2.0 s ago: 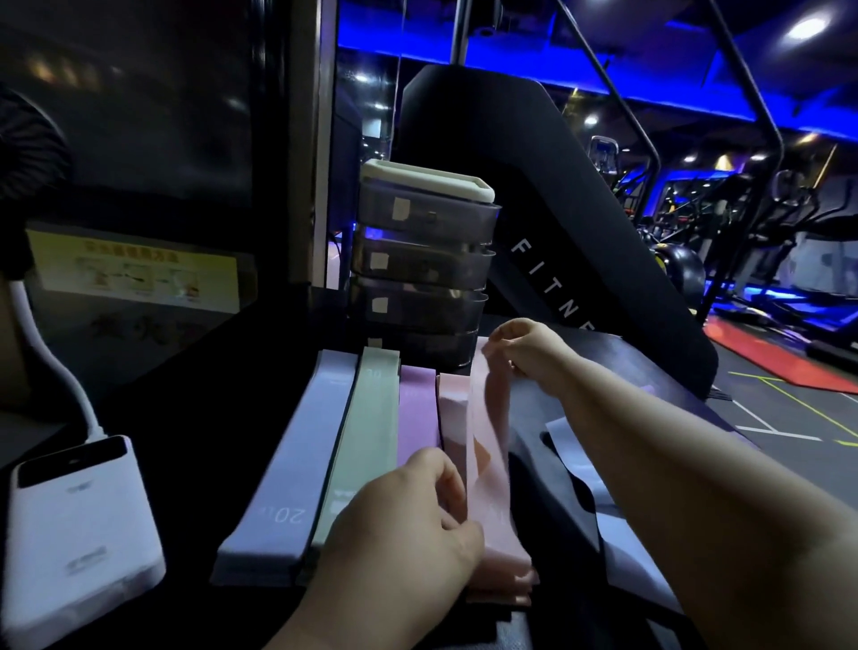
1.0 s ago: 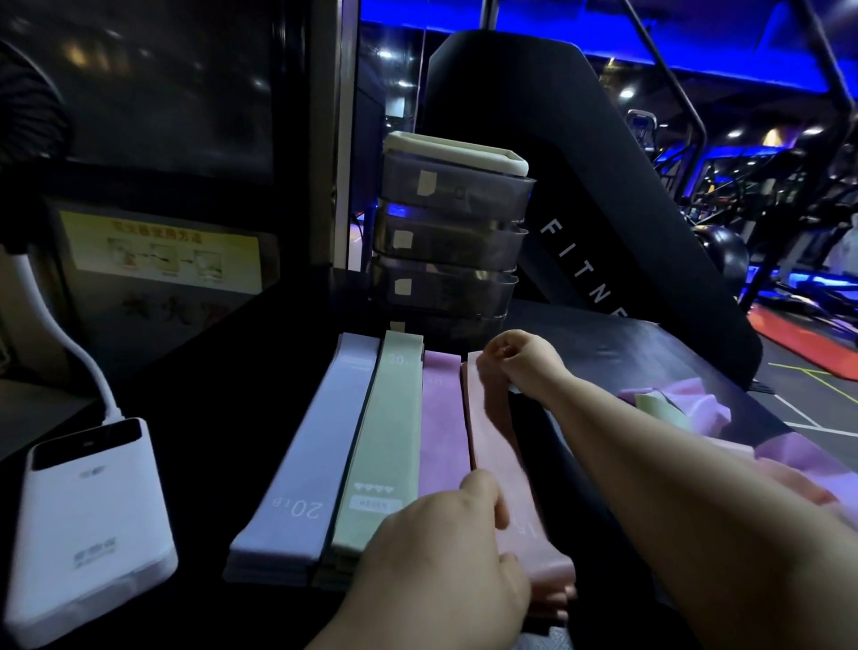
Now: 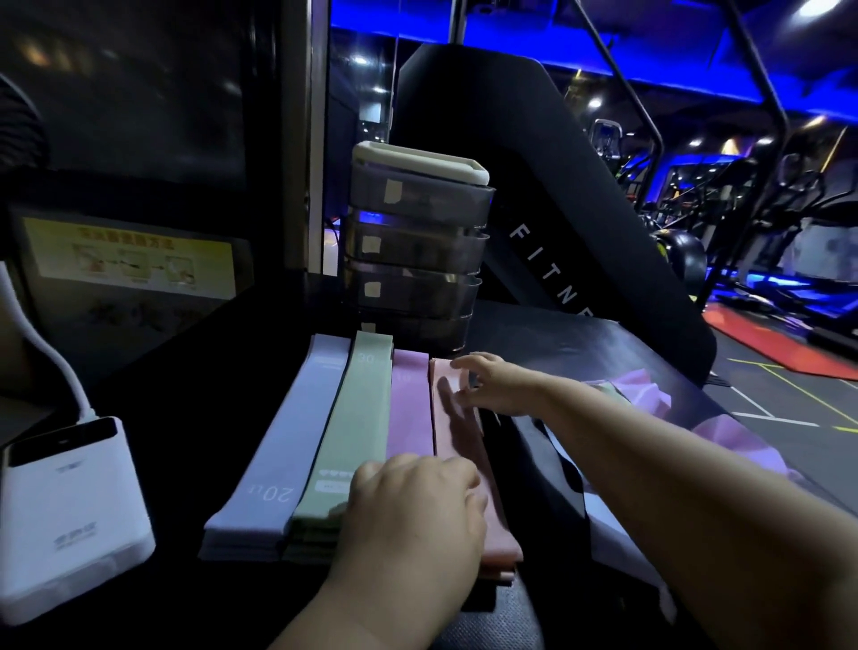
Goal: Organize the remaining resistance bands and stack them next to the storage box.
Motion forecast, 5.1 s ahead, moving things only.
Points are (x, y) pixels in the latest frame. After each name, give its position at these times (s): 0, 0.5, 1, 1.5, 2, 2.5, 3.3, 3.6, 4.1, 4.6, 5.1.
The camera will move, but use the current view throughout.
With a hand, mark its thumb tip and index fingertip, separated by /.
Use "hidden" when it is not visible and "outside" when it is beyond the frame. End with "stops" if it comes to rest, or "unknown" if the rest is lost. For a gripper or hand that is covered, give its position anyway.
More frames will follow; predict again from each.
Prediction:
pink resistance band: hidden (702, 545) (702, 545) (702, 545) (708, 547) (729, 549) (715, 570) (714, 570) (739, 587) (733, 537) (734, 545)
left hand: (484, 471)/(470, 468) (481, 505)/(452, 518) (506, 481)/(481, 462) (744, 535)/(659, 504) (745, 594)/(700, 557) (756, 580)/(723, 553) (695, 546)/(684, 530) (690, 539)/(651, 505) (698, 522)/(689, 522) (676, 498)/(680, 497) (682, 533)/(707, 519)
right hand: (455, 396)/(451, 362) (444, 401)/(445, 383) (548, 376)/(542, 376) (731, 488)/(723, 479) (714, 522)/(734, 510) (772, 506)/(795, 515) (763, 523)/(774, 532) (760, 518)/(790, 497) (809, 530)/(789, 474) outside/(816, 497) (849, 508)/outside

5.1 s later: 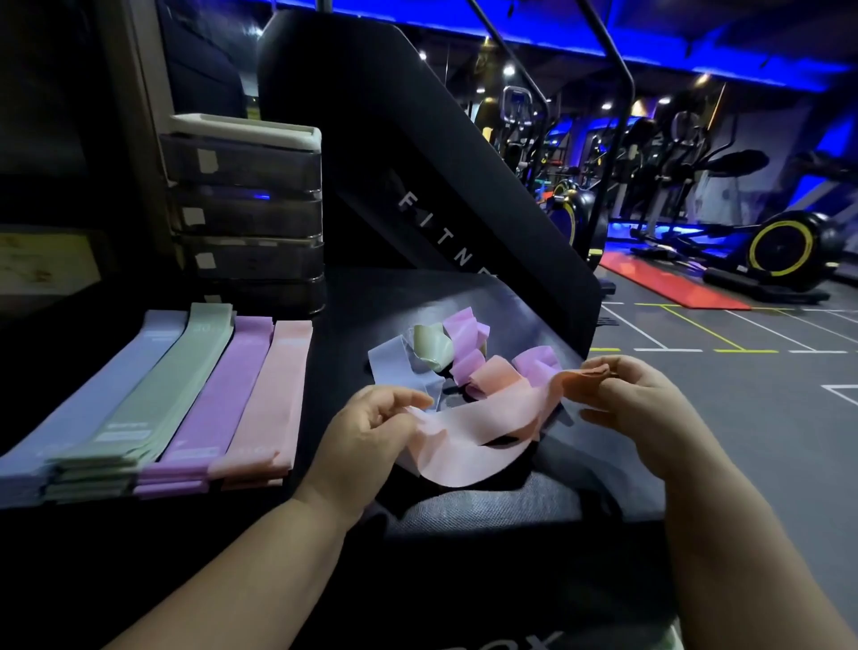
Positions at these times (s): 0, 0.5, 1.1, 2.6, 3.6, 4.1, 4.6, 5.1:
pink resistance band: (483, 429) (502, 431) (490, 387) (464, 387) (297, 359) (268, 376) (262, 385) (269, 397)
left hand: (418, 422)/(437, 407) (415, 419)/(435, 411) (366, 377)/(379, 374) (348, 395)/(348, 384) (211, 405)/(205, 407) (215, 410)/(209, 395) (231, 428)/(229, 417) (228, 439)/(229, 427)
right hand: (566, 386)/(576, 374) (598, 365)/(596, 370) (607, 382)/(609, 382) (595, 380)/(601, 369) (392, 293)/(370, 278) (328, 310)/(302, 295) (312, 335)/(286, 309) (298, 342)/(287, 331)

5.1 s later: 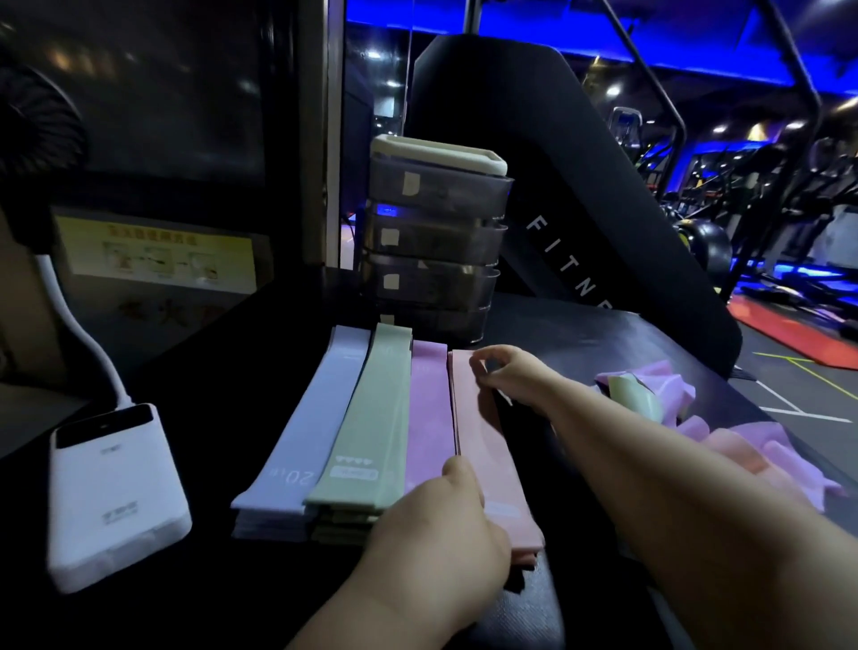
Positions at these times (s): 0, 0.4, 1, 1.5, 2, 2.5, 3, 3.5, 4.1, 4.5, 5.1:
blue resistance band: (633, 488) (633, 488) (633, 488) (633, 488) (630, 469) (700, 513) (818, 552) (829, 561) (823, 553) (839, 547) (853, 516)
left hand: (482, 502)/(474, 485) (481, 492)/(465, 484) (507, 460)/(492, 466) (673, 502)/(650, 474) (630, 465)/(632, 455) (702, 441)/(700, 440) (815, 433)/(781, 420) (813, 458)/(796, 460) (823, 454)/(826, 484) (830, 472)/(836, 509) (785, 543)/(752, 540)
right hand: (477, 377)/(466, 364) (476, 370)/(472, 364) (536, 381)/(535, 378) (705, 463)/(694, 449) (705, 489)/(690, 471) (718, 450)/(738, 457) (825, 426)/(806, 454) (816, 429)/(800, 439) outside/(855, 430) outside outside

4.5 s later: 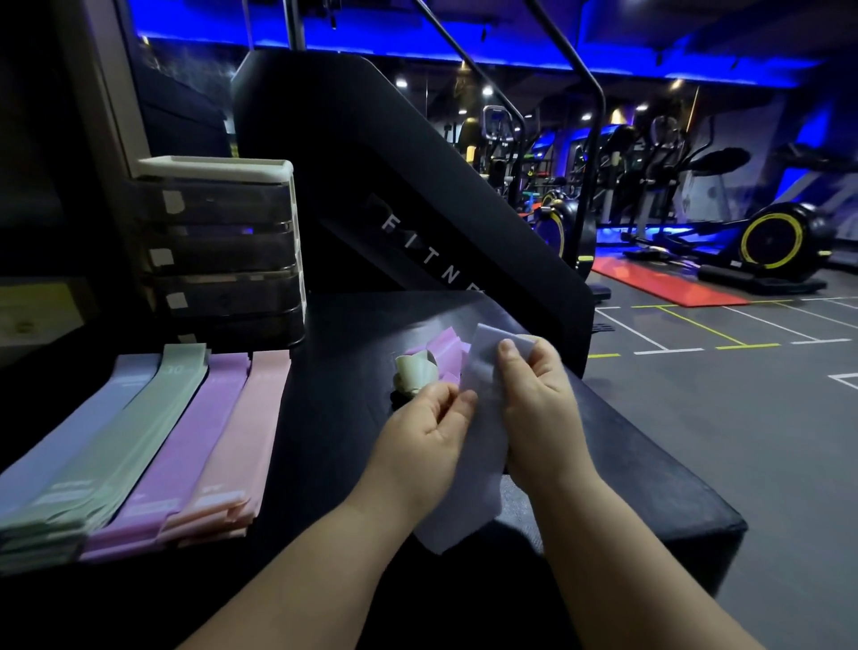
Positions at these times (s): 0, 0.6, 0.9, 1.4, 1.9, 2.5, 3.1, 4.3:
blue resistance band: (480, 449) (514, 422) (491, 433) (481, 440) (480, 441) (486, 428) (456, 427) (129, 411)
left hand: (473, 390)/(476, 419) (432, 457)/(439, 462) (367, 457)/(401, 446) (369, 452)/(390, 424) (388, 430)/(373, 429) (364, 430)/(356, 417) (327, 419)/(321, 417) outside
right hand: (500, 338)/(487, 346) (603, 345)/(591, 349) (594, 353)/(581, 356) (590, 353)/(577, 354) (591, 359)/(580, 354) (616, 360)/(606, 364) (586, 385)/(577, 379) (269, 312)/(260, 300)

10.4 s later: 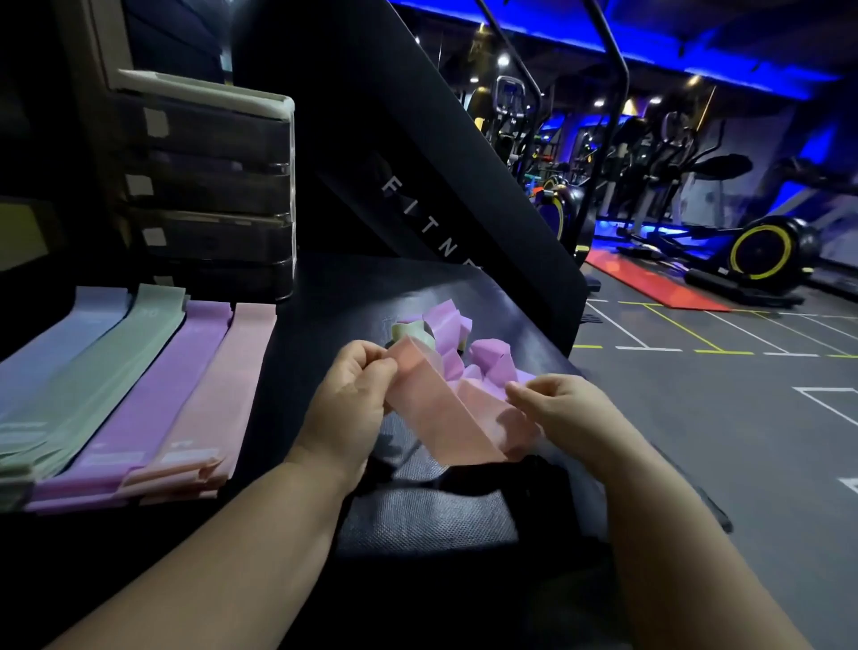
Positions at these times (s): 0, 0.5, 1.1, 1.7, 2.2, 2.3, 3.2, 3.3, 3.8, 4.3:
pink resistance band: (456, 418) (434, 412) (452, 401) (476, 402) (473, 404) (473, 405) (479, 403) (480, 402) (474, 413) (479, 407)
left hand: (397, 360)/(397, 368) (380, 365)/(405, 353) (355, 338)/(336, 321) (378, 349)/(365, 343) (365, 345)/(357, 353) (360, 346)/(357, 349) (388, 371)/(378, 358) (379, 369)/(365, 349) (359, 371)/(367, 346) (352, 373)/(367, 331)
right hand: (503, 388)/(511, 417) (464, 412)/(465, 375) (561, 325)/(549, 324) (594, 340)/(589, 346) (584, 350)/(575, 354) (583, 352)/(573, 355) (601, 356)/(589, 360) (598, 360)/(590, 361) (592, 381)/(577, 354) (594, 376)/(585, 371)

